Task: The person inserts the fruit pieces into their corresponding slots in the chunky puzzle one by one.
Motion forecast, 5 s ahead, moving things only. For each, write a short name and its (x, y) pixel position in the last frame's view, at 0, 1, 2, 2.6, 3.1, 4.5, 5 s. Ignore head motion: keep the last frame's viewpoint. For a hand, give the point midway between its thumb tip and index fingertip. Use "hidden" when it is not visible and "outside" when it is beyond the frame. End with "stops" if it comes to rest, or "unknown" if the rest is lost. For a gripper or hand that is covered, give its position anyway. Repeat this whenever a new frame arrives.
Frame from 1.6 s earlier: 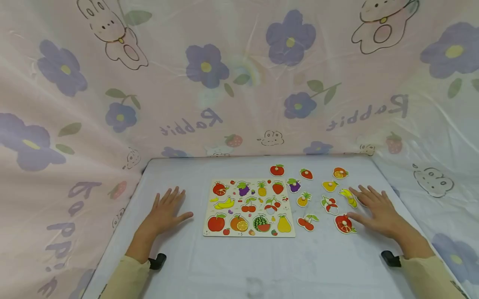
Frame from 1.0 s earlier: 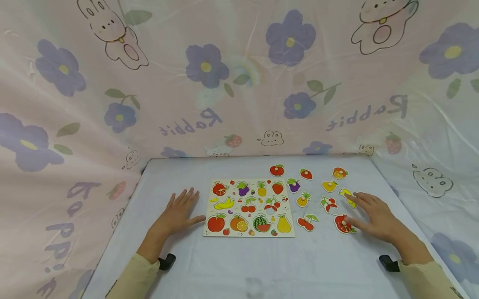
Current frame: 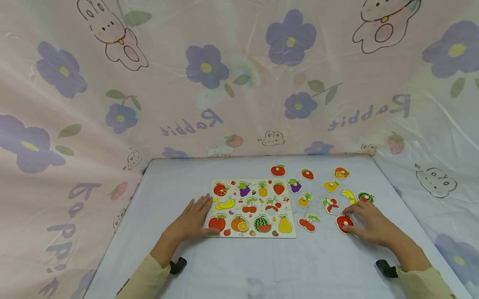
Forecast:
red pomegranate puzzle piece: (345, 224) (345, 224) (338, 221) (319, 209) (304, 201) (267, 193) (259, 189)
right hand: (346, 224) (347, 227) (342, 223) (323, 211) (307, 204) (268, 197) (260, 191)

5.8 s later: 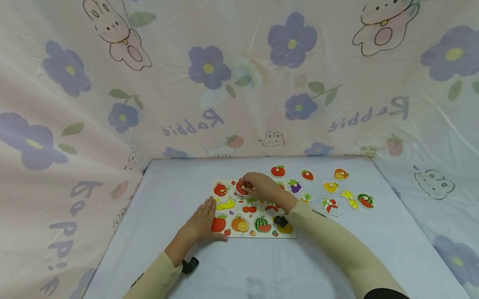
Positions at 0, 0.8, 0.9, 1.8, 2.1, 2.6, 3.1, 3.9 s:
red pomegranate puzzle piece: (242, 188) (229, 186) (228, 186) (220, 189) stops
right hand: (244, 189) (229, 187) (228, 186) (221, 189) (220, 189) (220, 189) (221, 190) (230, 192)

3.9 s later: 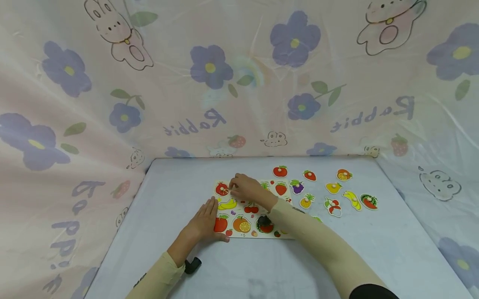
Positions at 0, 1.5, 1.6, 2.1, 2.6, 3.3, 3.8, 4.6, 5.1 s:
purple grape puzzle piece: (297, 187) (297, 187) (297, 187) hidden hidden (297, 188) (296, 187) (295, 184) (284, 183)
right hand: (232, 192) (259, 191) (262, 190) (276, 186) (289, 183) (298, 185) (299, 187) (300, 184) (288, 184)

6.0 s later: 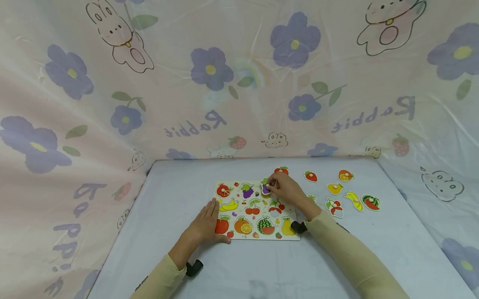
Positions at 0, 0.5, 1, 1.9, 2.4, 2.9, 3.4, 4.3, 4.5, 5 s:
purple grape puzzle piece: (266, 188) (256, 188) (250, 190) stops
right hand: (269, 188) (259, 188) (253, 188) (249, 191) (248, 192) (248, 192) (250, 192) (267, 195) (272, 195) (285, 195)

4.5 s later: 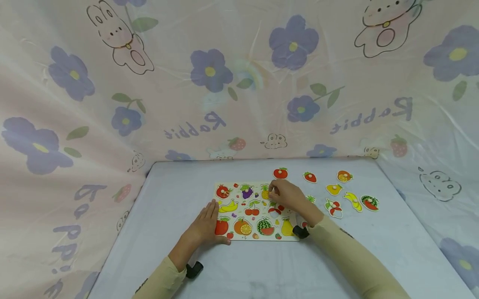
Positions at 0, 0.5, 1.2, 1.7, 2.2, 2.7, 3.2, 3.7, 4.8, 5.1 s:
yellow pineapple puzzle piece: (310, 200) (310, 200) (310, 200) (310, 200) (307, 205) (307, 204) (306, 203) (298, 197) (279, 192) (273, 193)
right hand: (271, 196) (285, 195) (303, 199) (308, 203) (309, 205) (309, 205) (308, 203) (299, 197) (279, 192) (274, 192)

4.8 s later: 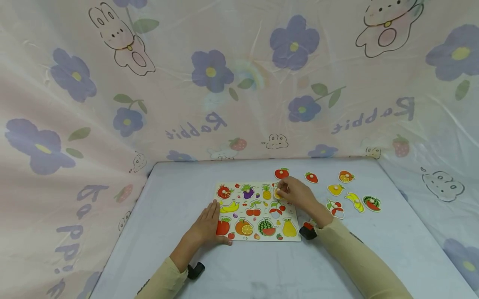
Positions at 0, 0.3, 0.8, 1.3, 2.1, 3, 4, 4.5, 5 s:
yellow pineapple puzzle piece: (280, 193) (274, 193) (268, 193) stops
right hand: (281, 193) (275, 192) (270, 192) (268, 193) (268, 194) (270, 194) (287, 189) (299, 182) (310, 177)

